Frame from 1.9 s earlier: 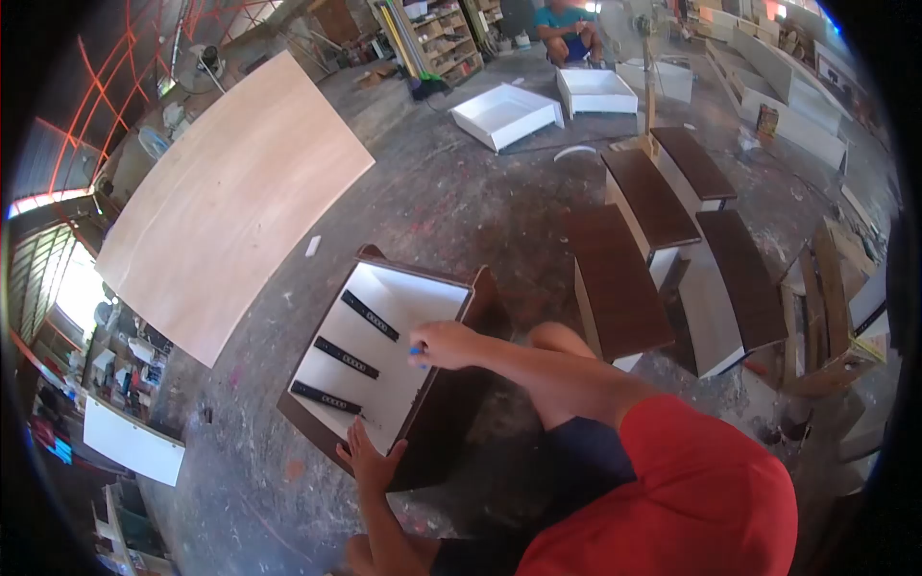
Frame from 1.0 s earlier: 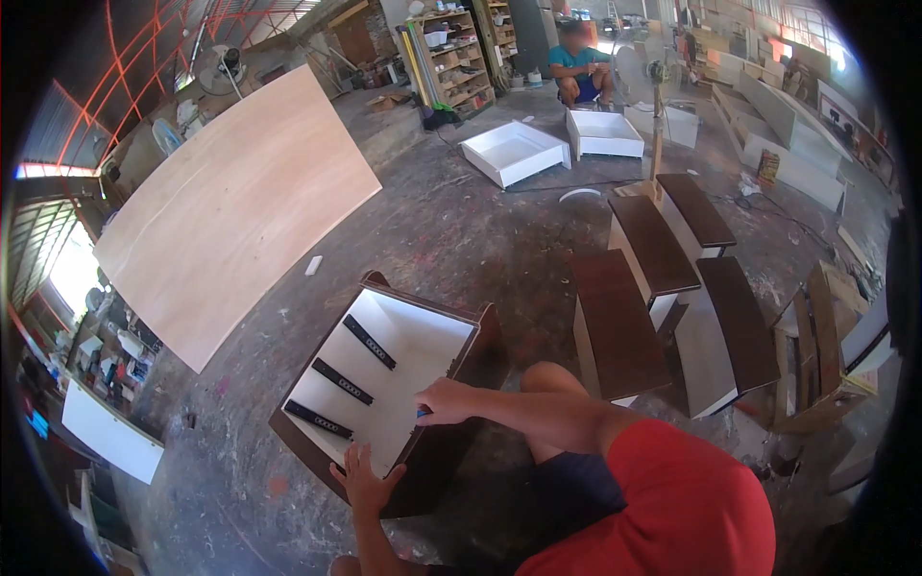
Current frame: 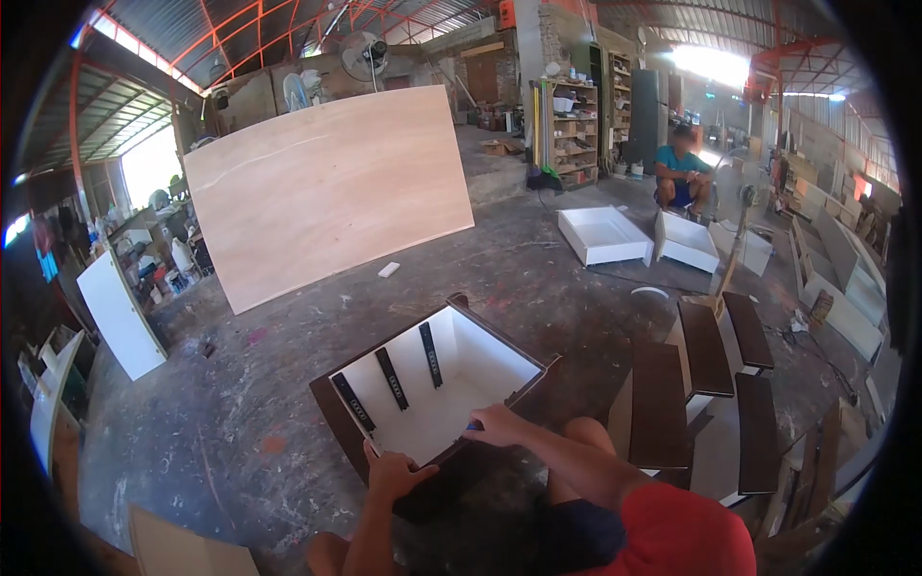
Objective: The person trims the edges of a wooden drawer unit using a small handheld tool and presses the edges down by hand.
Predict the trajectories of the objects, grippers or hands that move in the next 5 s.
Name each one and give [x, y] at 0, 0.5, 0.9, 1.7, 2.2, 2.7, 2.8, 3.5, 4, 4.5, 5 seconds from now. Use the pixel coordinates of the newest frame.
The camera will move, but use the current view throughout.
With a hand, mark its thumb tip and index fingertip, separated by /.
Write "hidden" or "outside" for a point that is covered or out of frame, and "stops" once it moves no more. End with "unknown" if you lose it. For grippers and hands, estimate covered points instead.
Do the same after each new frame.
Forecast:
small blue trimming tool: [474, 426] [477, 426] [477, 427] [477, 428] [481, 420] [526, 378] [543, 365] [545, 375] [545, 371] hidden hidden
left hand: [438, 469]/[412, 474] [440, 467]/[418, 469] [437, 467]/[420, 463] stops
right hand: [464, 435]/[474, 426] [469, 437]/[475, 427] [472, 437]/[477, 428] [469, 436]/[477, 427] [474, 431]/[480, 422] [521, 387]/[527, 379] [539, 371]/[544, 365] [546, 359]/[537, 361] [545, 360]/[540, 359] [538, 383]/[533, 383] [537, 385]/[532, 385]

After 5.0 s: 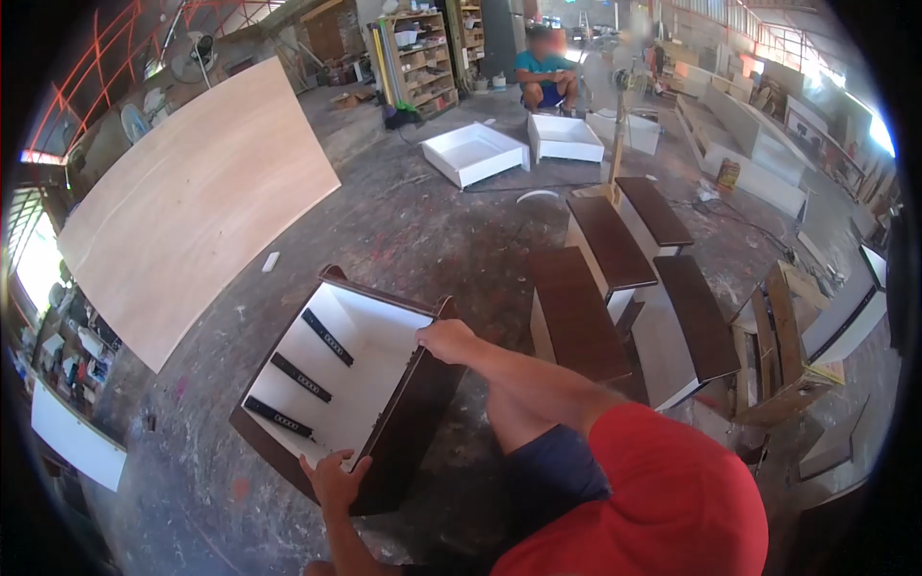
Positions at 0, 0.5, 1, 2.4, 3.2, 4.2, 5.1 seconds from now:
left hand: [369, 458]/[350, 455] [368, 460]/[349, 456] [369, 460]/[349, 457] [367, 457]/[347, 455] [311, 459]/[299, 451] stops
right hand: [431, 339]/[428, 340] [431, 338]/[429, 337] [428, 343]/[428, 343] [406, 386]/[408, 386] [363, 468]/[359, 465] [354, 485]/[350, 484] [397, 405]/[395, 404]

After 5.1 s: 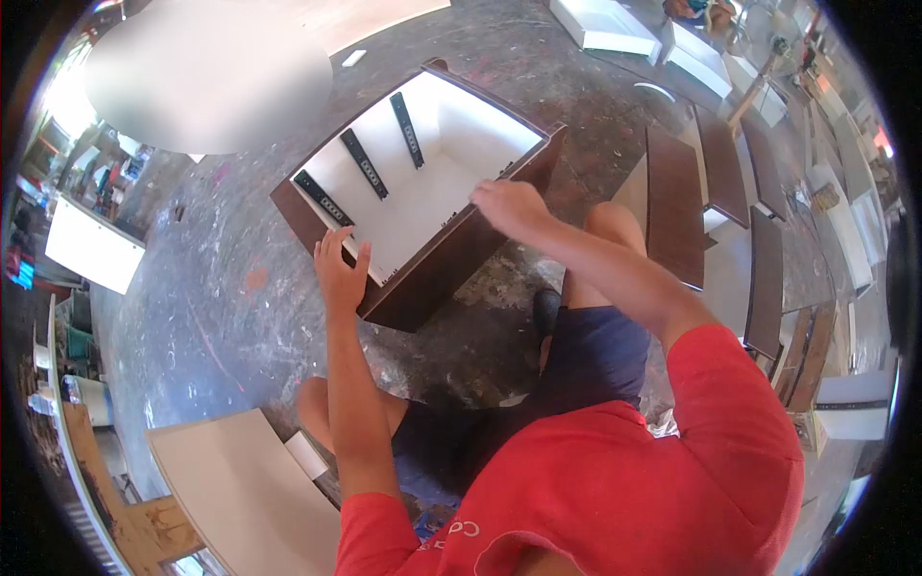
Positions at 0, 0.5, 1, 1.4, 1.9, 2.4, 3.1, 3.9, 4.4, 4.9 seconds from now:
left hand: [366, 245]/[349, 230] [423, 258]/[411, 252] [474, 246]/[452, 224] [500, 228]/[475, 205] [502, 232]/[483, 200] [482, 264]/[463, 224] [484, 265]/[452, 224] stops
right hand: [482, 208]/[480, 207] [532, 163]/[528, 158] [534, 156]/[532, 153] [538, 152]/[535, 154] [524, 155]/[521, 157] [540, 154]/[538, 154] [529, 162]/[530, 162] [539, 157]/[542, 158] stops

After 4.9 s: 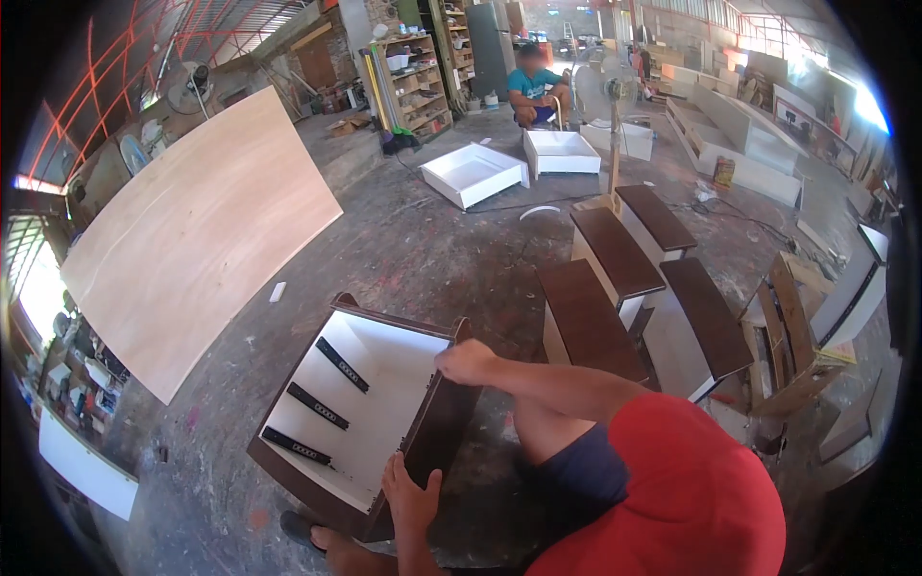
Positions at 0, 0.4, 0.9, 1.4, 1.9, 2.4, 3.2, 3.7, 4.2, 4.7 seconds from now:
right hand: [448, 364]/[450, 363] [450, 357]/[451, 357] [448, 369]/[450, 368] [446, 365]/[448, 364] [452, 362]/[454, 360] [440, 384]/[441, 383] [434, 390]/[432, 384] [437, 382]/[438, 378] [432, 392]/[430, 389] [434, 393]/[430, 389]

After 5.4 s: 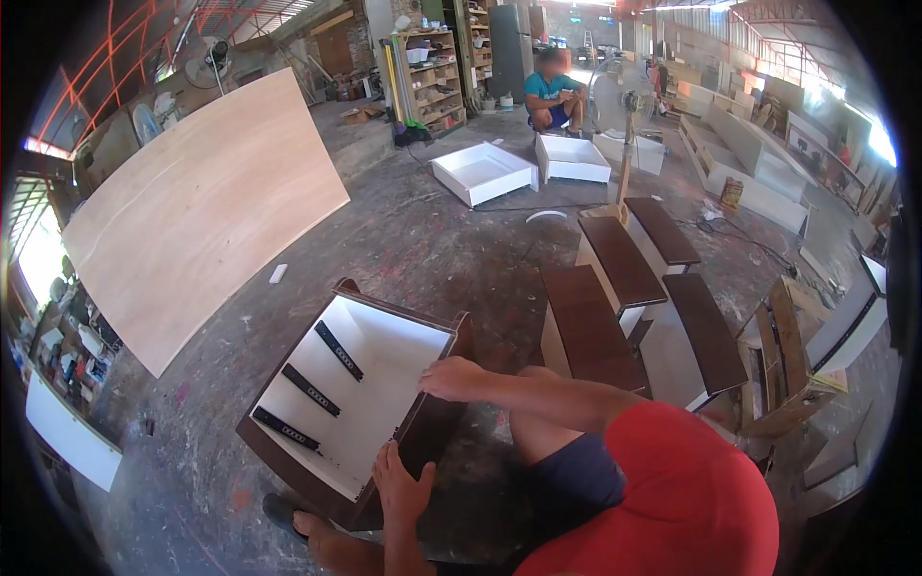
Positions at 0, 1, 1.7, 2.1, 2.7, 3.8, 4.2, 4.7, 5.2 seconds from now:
left hand: [430, 467]/[391, 443] [431, 467]/[391, 443] [431, 468]/[391, 444] [431, 467]/[391, 444] [424, 471]/[383, 447] [424, 452]/[394, 429] [434, 428]/[406, 405] [415, 418]/[393, 400] [315, 448]/[300, 438]
right hand: [431, 389]/[426, 387] [428, 386]/[426, 383] [426, 387]/[426, 384] [424, 394]/[421, 392] [408, 431]/[403, 430] [413, 410]/[411, 409] [437, 362]/[437, 364] [434, 374]/[434, 374] [394, 451]/[385, 449]

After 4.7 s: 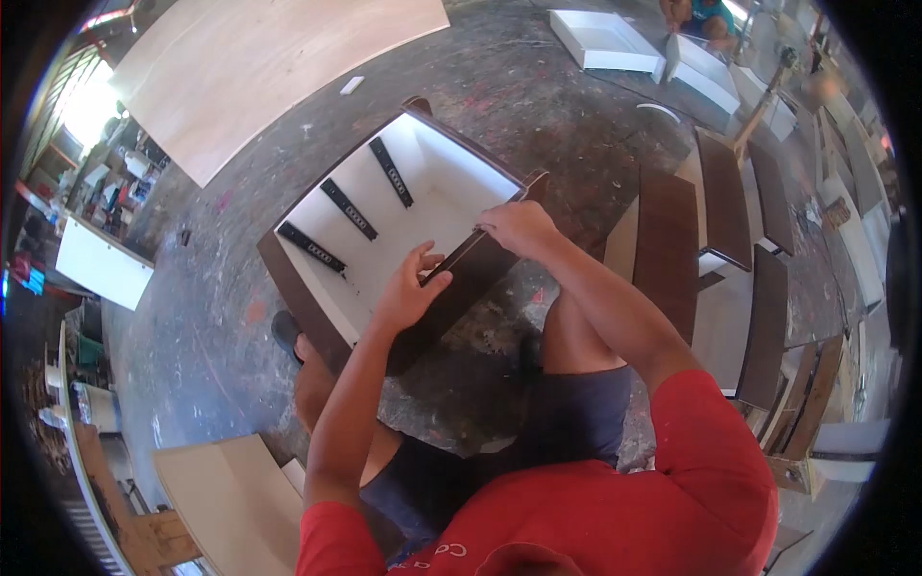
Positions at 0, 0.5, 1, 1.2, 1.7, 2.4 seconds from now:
left hand: [446, 275]/[430, 245] [323, 283]/[311, 268] [314, 289]/[301, 274] [313, 290]/[300, 276] [328, 283]/[314, 267] [325, 282]/[310, 265]
right hand: [486, 229]/[486, 229] [410, 305]/[401, 300] [365, 351]/[356, 348] [369, 344]/[361, 341] [403, 316]/[391, 309] [376, 342]/[368, 336]

